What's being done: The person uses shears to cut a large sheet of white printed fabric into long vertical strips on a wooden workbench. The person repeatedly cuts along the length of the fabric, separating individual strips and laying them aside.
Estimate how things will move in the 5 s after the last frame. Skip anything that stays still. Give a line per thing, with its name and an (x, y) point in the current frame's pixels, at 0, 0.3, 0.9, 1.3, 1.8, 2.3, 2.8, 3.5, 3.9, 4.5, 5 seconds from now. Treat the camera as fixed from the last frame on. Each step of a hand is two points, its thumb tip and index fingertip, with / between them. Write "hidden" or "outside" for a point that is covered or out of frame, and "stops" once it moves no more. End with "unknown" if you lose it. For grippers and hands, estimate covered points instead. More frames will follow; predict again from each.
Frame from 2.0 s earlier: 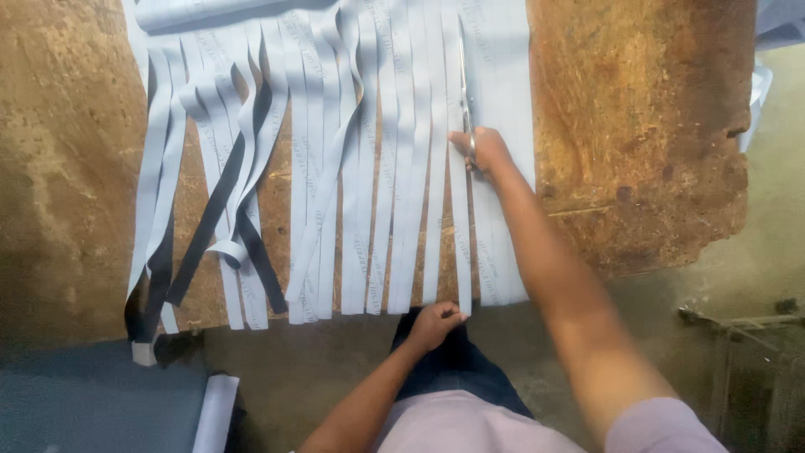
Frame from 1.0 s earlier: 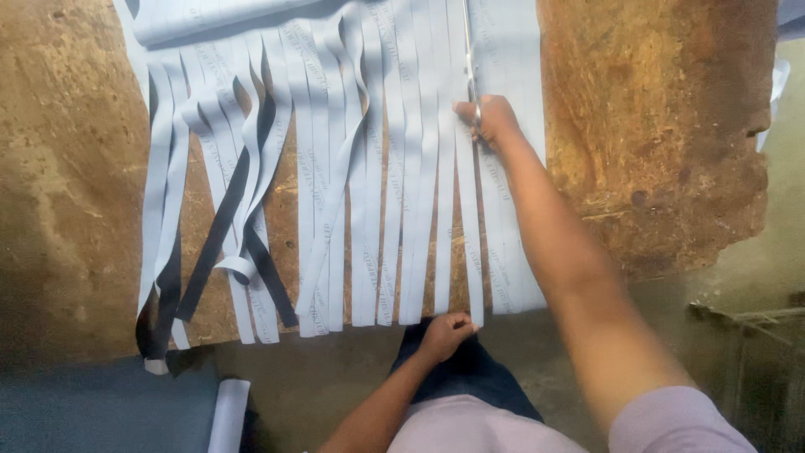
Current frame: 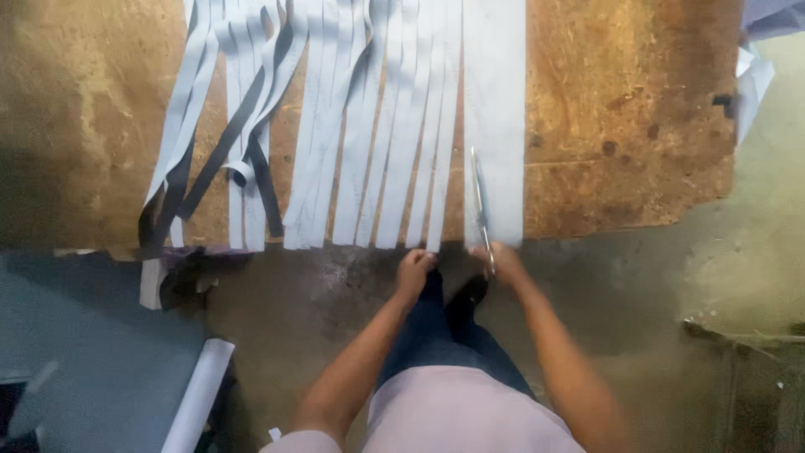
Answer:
large metal shears: (483, 220) (494, 320) (476, 294) (472, 288) (471, 289) (472, 274) (472, 263) (470, 236) (469, 217) (469, 211) (469, 189)
white printed fabric sheet: (358, 120) (342, 152) (358, 193) (360, 195) (363, 193) (359, 189) (358, 186) (358, 179) (359, 177) (359, 172) (359, 166)
left hand: (432, 255)/(433, 254) (451, 255)/(441, 252) (465, 247)/(462, 251) (467, 247)/(463, 252) (470, 249)/(465, 257) (461, 248)/(459, 251) stops
right hand: (471, 249)/(478, 257) (492, 354)/(494, 355) (471, 327)/(472, 326) (461, 317)/(465, 319) (457, 313)/(467, 324) (454, 297)/(466, 309) (454, 286)/(468, 298) (452, 257)/(465, 271) (452, 239)/(463, 252) (453, 233)/(465, 245) (451, 211)/(465, 226)

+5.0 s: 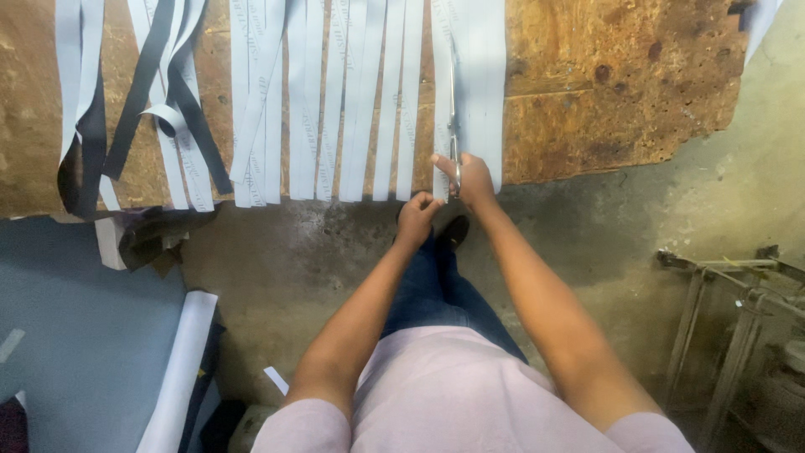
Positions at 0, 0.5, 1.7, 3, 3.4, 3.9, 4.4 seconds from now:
large metal shears: (454, 130) (452, 100) (446, 53) outside outside outside outside
white printed fabric sheet: (323, 98) (322, 89) (304, 20) (301, 6) (303, 7) (300, 4) outside
right hand: (432, 156)/(448, 173) (427, 125)/(444, 143) (424, 83)/(445, 103) (425, 18)/(441, 41) (424, 3)/(440, 25) outside outside

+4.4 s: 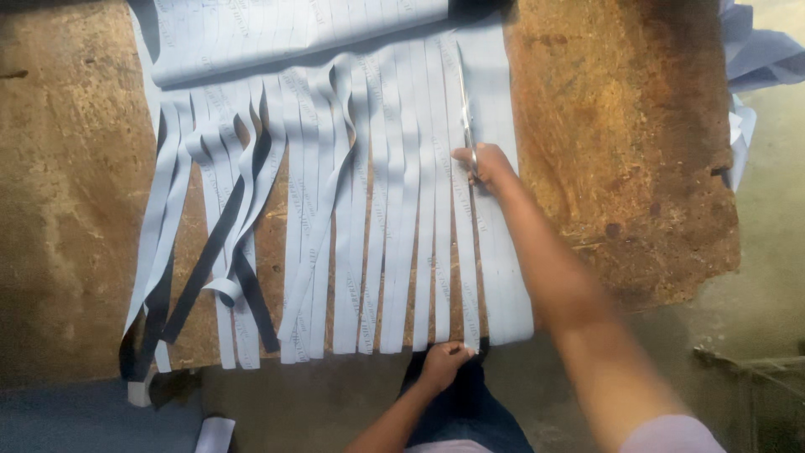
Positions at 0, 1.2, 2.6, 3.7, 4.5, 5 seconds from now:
large metal shears: (468, 123) (516, 361) (515, 388) (510, 378) (513, 386) (512, 359)
white printed fabric sheet: (348, 189) (351, 218) (372, 289) (377, 296) stops
left hand: (472, 351)/(472, 355) (470, 350)/(457, 339) (507, 344)/(502, 349) (509, 348)/(506, 351) (513, 351)/(511, 353) (517, 352)/(510, 357)
right hand: (452, 153)/(463, 160) (516, 403)/(514, 400) (509, 428)/(509, 421) (502, 415)/(507, 411) (499, 417)/(512, 426) (495, 389)/(507, 397)

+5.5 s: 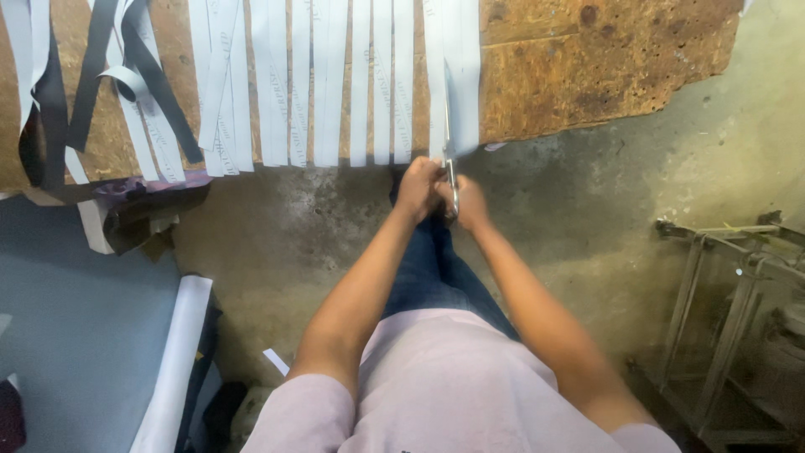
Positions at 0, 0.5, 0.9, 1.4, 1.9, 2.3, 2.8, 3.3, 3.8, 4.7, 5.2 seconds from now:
large metal shears: (449, 154) (447, 145) (445, 110) (442, 101) (441, 76) (439, 42) (439, 33) outside outside outside outside
white printed fabric sheet: (297, 82) (298, 80) (298, 70) (298, 58) (297, 47) (293, 25) (291, 9) outside outside outside outside
left hand: (441, 161)/(438, 166) (434, 160)/(432, 166) (435, 161)/(430, 165) (442, 168)/(430, 168) (438, 158)/(430, 160) (436, 160)/(429, 162) (435, 162)/(428, 163) (433, 163)/(425, 163) (428, 162)/(421, 162) stops
right hand: (434, 183)/(444, 192) (430, 172)/(444, 186) (428, 139)/(444, 156) (428, 127)/(445, 144) (420, 100)/(439, 122) (416, 70)/(436, 91) (417, 63)/(436, 83) (415, 32)/(436, 52) outside/(432, 9) outside outside

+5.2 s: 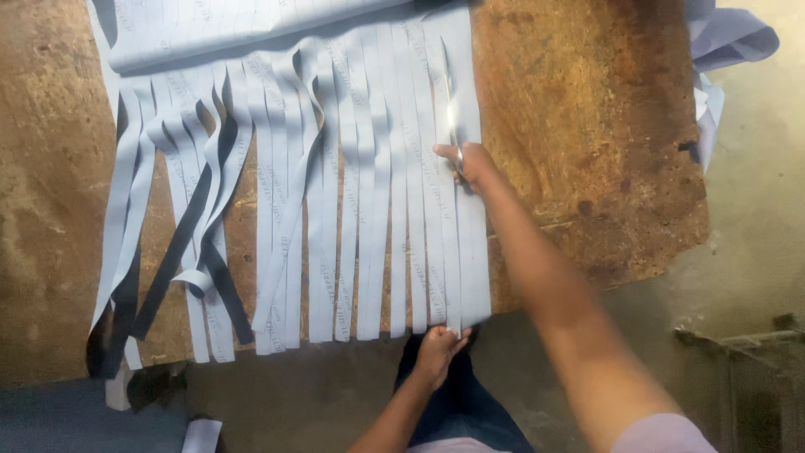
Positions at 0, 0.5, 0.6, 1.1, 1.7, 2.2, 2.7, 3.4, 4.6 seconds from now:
large metal shears: (453, 123) (450, 99) (449, 95) (448, 91) (452, 137) (516, 366) (498, 388) (489, 366) (493, 368)
white printed fabric sheet: (320, 179) (320, 177) (320, 177) (321, 177) (318, 173) (324, 208) (341, 254) (344, 269) (338, 224)
left hand: (458, 330)/(454, 331) (456, 331)/(460, 331) (457, 333)/(458, 332) (456, 334)/(462, 329) (465, 331)/(463, 320) (476, 325)/(469, 320) (478, 323)/(473, 321) (481, 325)/(478, 324) (487, 321)/(486, 325)
right hand: (434, 147)/(449, 158) (430, 124)/(444, 133) (430, 120)/(444, 132) (430, 117)/(446, 125) (433, 164)/(455, 172) (513, 404)/(515, 409) (497, 430)/(496, 427) (479, 398)/(484, 399) (482, 396)/(489, 398)

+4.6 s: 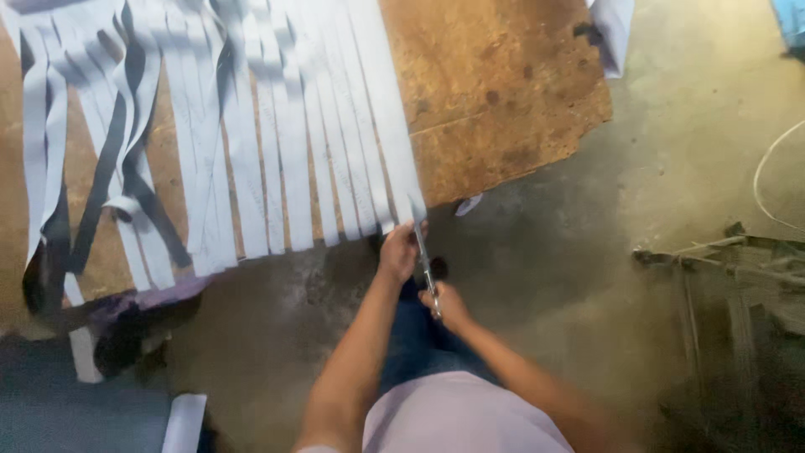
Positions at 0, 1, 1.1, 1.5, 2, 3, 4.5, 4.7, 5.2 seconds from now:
large metal shears: (428, 269) (418, 234) (416, 225) (415, 218) (409, 192) (402, 164) (389, 114) (382, 98) (380, 79)
white printed fabric sheet: (249, 132) (254, 155) (253, 156) (253, 157) (252, 158) (252, 153) (249, 140) (245, 136) (245, 121)
left hand: (413, 221)/(412, 224) (412, 224)/(406, 230) (412, 223)/(407, 229) (412, 221)/(409, 227) (413, 223)/(408, 227) (410, 224)/(404, 228) (409, 234)/(401, 235) (405, 232)/(398, 233) (401, 234)/(399, 227)
right hand: (419, 296)/(427, 297) (407, 258)/(417, 265) (407, 252)/(415, 255) (404, 244)/(415, 250) (403, 219)/(416, 228) (393, 189)/(407, 199) (381, 141)/(393, 148) (374, 122)/(385, 129) (371, 102)/(382, 109)

